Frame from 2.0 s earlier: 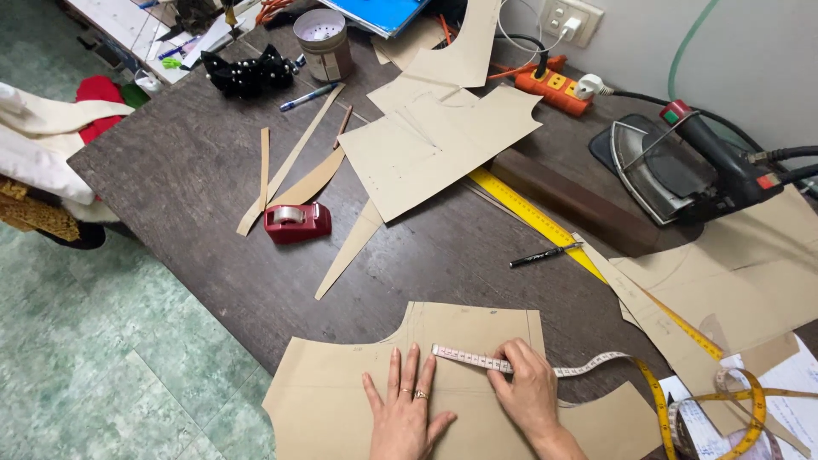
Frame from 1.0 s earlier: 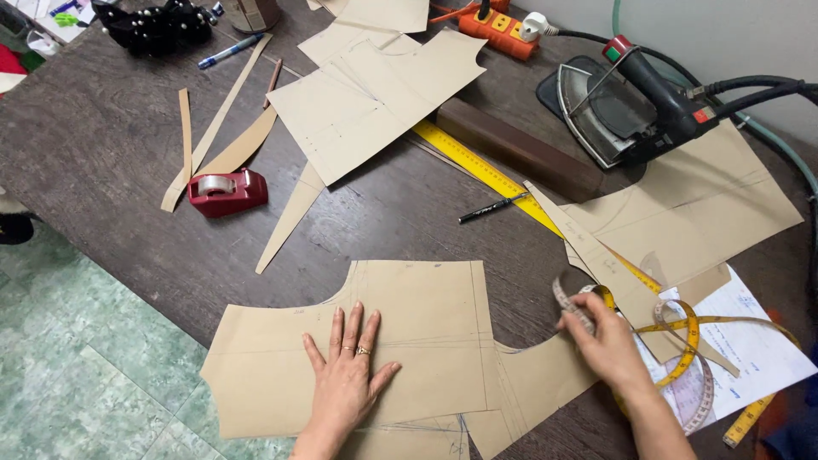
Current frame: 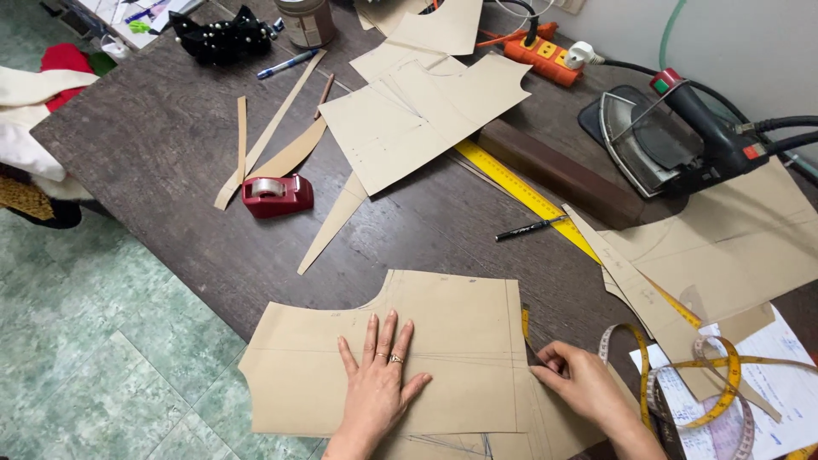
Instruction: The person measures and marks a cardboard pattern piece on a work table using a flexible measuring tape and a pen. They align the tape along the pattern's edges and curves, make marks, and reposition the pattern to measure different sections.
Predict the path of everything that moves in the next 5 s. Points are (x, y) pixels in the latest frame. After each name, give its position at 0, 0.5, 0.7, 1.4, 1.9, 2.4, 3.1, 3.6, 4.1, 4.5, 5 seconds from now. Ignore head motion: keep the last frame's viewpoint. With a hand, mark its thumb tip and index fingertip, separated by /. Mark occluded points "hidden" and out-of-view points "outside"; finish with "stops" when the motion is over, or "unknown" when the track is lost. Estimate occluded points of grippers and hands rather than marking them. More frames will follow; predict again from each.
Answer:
flexible measuring tape: (642, 345) (641, 355) (642, 361) (729, 362) (633, 347) (629, 347) (631, 346) (631, 347) (626, 354) stops
long cardboard bodice pattern piece: (390, 358) (390, 352) (387, 342) (376, 331) (381, 337) (381, 337) (313, 272) (347, 232) stops
cardboard bodice pattern piece with darts: (543, 428) (543, 428) (503, 431) (652, 433) (487, 405) (493, 396) (498, 400) (486, 406) (474, 412) stops
left hand: (430, 377)/(409, 321) (425, 361)/(399, 313) (421, 343)/(393, 298) (410, 333)/(385, 288) (379, 364)/(390, 352) (303, 345)/(247, 322) (169, 333)/(161, 334) (286, 314)/(237, 292) (460, 435)/(459, 389) (456, 419)/(445, 376) (449, 398)/(449, 367)
right hand: (533, 371)/(540, 367) (522, 401)/(548, 401) (538, 400)/(560, 398) (773, 445)/(758, 413) (530, 369)/(544, 380) (542, 363)/(543, 371) (538, 365)/(533, 369) (530, 365)/(532, 365) (526, 354)/(528, 347) (505, 374)/(504, 380) (477, 380)/(487, 373)

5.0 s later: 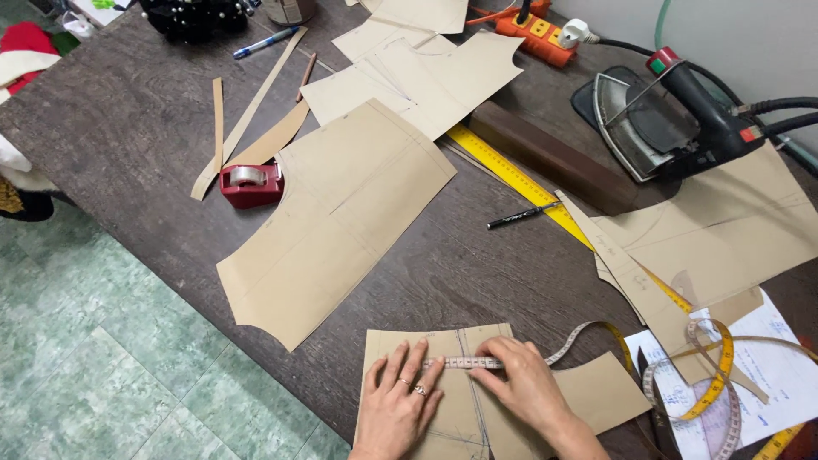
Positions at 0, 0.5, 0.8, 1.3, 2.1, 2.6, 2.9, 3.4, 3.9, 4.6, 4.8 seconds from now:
flexible measuring tape: (619, 337) (644, 346) (623, 343) (624, 347) (627, 282) (593, 281) (601, 277) (586, 267) (576, 274) (558, 287) (550, 286)
left hand: (442, 390)/(442, 359) (432, 391)/(436, 358) (421, 396)/(427, 364) (421, 394)/(427, 360) (420, 396)/(425, 362) (406, 383)/(407, 357) (403, 381)/(400, 354) (391, 376)/(385, 365) (372, 362)/(375, 351) (348, 354)/(358, 342) (347, 352)/(356, 339)
right hand: (470, 371)/(481, 363) (583, 351)/(578, 330) (669, 374)/(670, 367) (668, 405)/(668, 401) (468, 391)/(459, 370) (448, 365)/(443, 357) (470, 370)/(467, 359) (440, 360)/(440, 352) (418, 355)/(416, 348) (387, 350)/(388, 345) (376, 346)/(375, 341)

